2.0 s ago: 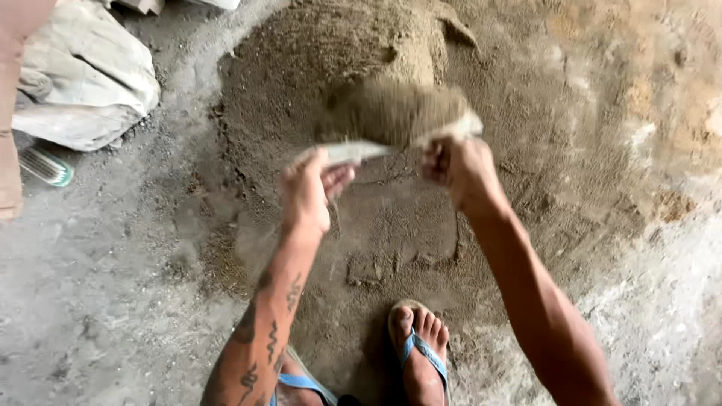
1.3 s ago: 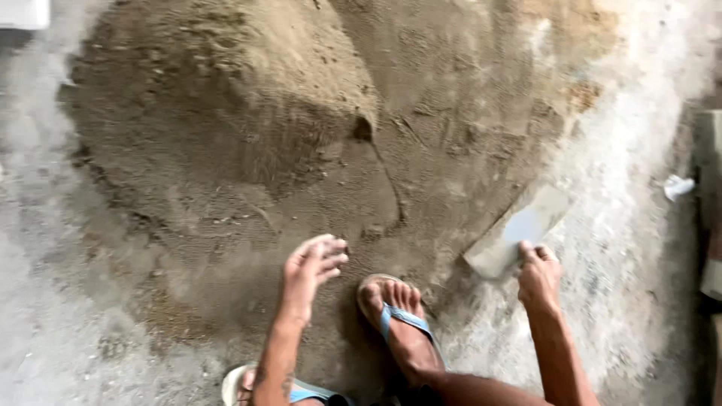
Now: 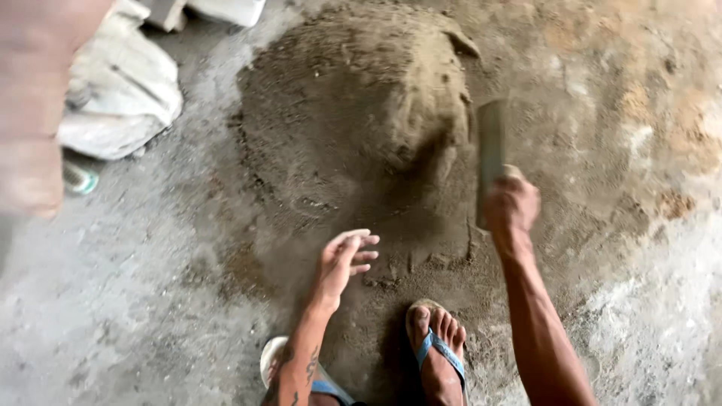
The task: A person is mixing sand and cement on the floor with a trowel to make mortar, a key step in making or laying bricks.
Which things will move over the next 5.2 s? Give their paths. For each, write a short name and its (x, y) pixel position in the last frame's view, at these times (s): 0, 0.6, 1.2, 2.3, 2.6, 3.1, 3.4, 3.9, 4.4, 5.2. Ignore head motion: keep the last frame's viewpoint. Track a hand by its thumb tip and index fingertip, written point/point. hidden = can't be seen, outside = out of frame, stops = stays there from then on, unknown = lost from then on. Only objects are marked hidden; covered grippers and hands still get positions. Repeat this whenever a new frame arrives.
flat rectangular metal trowel blade: (491, 164) (355, 206) (235, 246) (315, 66) (206, 117) (302, 25) (235, 94) (294, 129) (226, 129) (249, 130)
left hand: (357, 237)/(368, 232) (321, 247)/(305, 227) (241, 278)/(251, 288) (297, 107)/(296, 102) (192, 121)/(182, 111) (293, 63)/(303, 65) (225, 113)/(228, 106) (284, 137)/(284, 134) (220, 134)/(226, 138) (252, 161)/(254, 162)
right hand: (494, 187)/(488, 191) (352, 218)/(342, 215) (266, 206)/(267, 199) (351, 188)/(345, 186) (357, 190)/(350, 195) (350, 191)/(343, 199) (340, 193)/(339, 201) (345, 205)/(343, 212) (355, 211)/(355, 219) (358, 221)/(361, 229)

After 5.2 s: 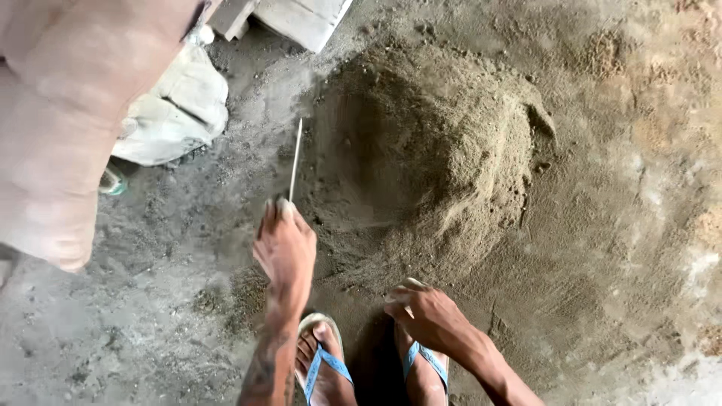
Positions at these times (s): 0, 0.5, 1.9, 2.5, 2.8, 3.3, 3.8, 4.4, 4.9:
flat rectangular metal trowel blade: (294, 178) (408, 217) (503, 68) (499, 185) (547, 198) (519, 178) (409, 186) (375, 47) (458, 134)
left hand: (291, 211)/(293, 213) (372, 241)/(384, 222) (336, 231)/(329, 209) (357, 250)/(352, 223) (368, 253)/(366, 227) (373, 255)/(371, 231) (378, 184)/(397, 162) (357, 73)/(357, 65) (419, 148)/(426, 147)
right hand: (389, 309)/(389, 312) (468, 257)/(498, 218) (530, 86)/(517, 88) (551, 198)/(532, 185) (570, 218)/(558, 221) (510, 199)/(505, 206) (456, 186)/(442, 175) (499, 188)/(493, 173) (484, 214)/(475, 201)

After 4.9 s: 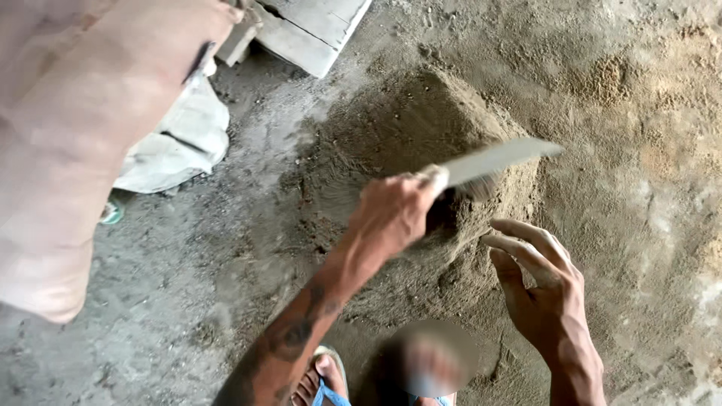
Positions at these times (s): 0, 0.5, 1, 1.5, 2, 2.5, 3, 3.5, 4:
flat rectangular metal trowel blade: (468, 168) (282, 186) (384, 117) (349, 79) (407, 90) (292, 155) (370, 180) (266, 288) (359, 251)
left hand: (428, 182)/(433, 179) (270, 199)/(266, 190) (339, 147)/(359, 145) (324, 90)/(332, 86) (387, 108)/(396, 111) (275, 185)/(284, 174) (349, 198)/(351, 186) (264, 303)/(266, 302) (367, 280)/(362, 262)
right hand: (496, 254)/(486, 240) (523, 266)/(514, 253) (518, 271)/(507, 259) (520, 270)/(510, 257) (516, 266)/(503, 259) (509, 283)/(499, 271) (504, 286)/(493, 273) (525, 308)/(517, 294) (509, 319)/(501, 303)

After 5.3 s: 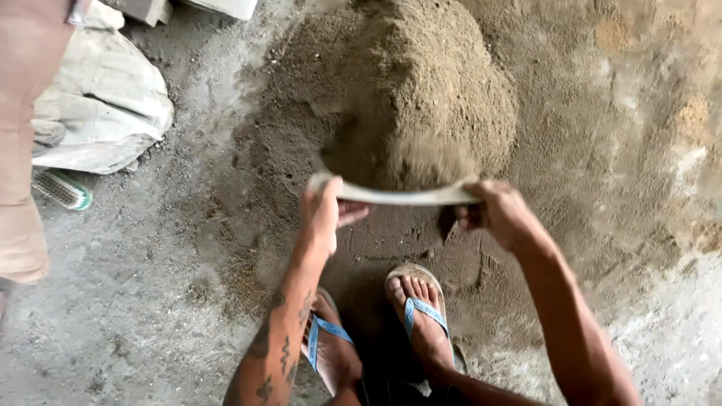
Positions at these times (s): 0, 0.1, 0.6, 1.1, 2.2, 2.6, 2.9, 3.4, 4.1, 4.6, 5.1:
flat rectangular metal trowel blade: (397, 194) (401, 173) (402, 264) (408, 161) (492, 179) (509, 123) (557, 148) (511, 129) (428, 78) (432, 154) (453, 72)
left hand: (338, 179)/(332, 176) (336, 158)/(326, 151) (351, 267)/(372, 266) (342, 160)/(364, 157) (376, 220)/(382, 215) (383, 223)/(389, 220) (372, 228)/(378, 223) (362, 232)/(372, 229) (339, 221)/(343, 219) (340, 226)/(344, 220) (333, 228)/(342, 224)
right hand: (467, 187)/(460, 194) (483, 170)/(473, 174) (458, 251)/(452, 266) (486, 146)/(472, 162) (497, 188)/(492, 190) (510, 131)/(502, 137) (567, 154)/(558, 162) (514, 129)/(507, 132) (441, 87)/(433, 76) (457, 151)/(441, 151) (481, 80)/(489, 101)

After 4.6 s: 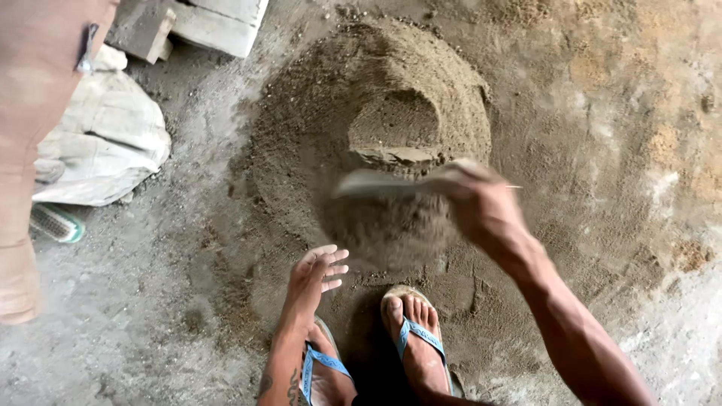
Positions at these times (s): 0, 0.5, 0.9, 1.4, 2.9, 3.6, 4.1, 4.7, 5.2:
flat rectangular metal trowel blade: (420, 183) (437, 109) (391, 113) (427, 130) (409, 170) (535, 188) (522, 240) (472, 207) (545, 177)
left hand: (332, 253)/(336, 247) (326, 255)/(334, 251) (310, 257)/(323, 253) (331, 275)/(329, 299) (354, 255)/(365, 270) (355, 256)/(364, 268) (346, 251)/(356, 263) (364, 225)/(374, 230) (221, 179)/(251, 185)
right hand: (443, 180)/(428, 180) (463, 115)/(471, 135) (387, 125)/(391, 116) (447, 140)/(441, 147) (433, 182)/(410, 177) (552, 206)/(541, 219) (532, 250)/(533, 248) (485, 227)/(484, 213) (551, 203)/(554, 177)

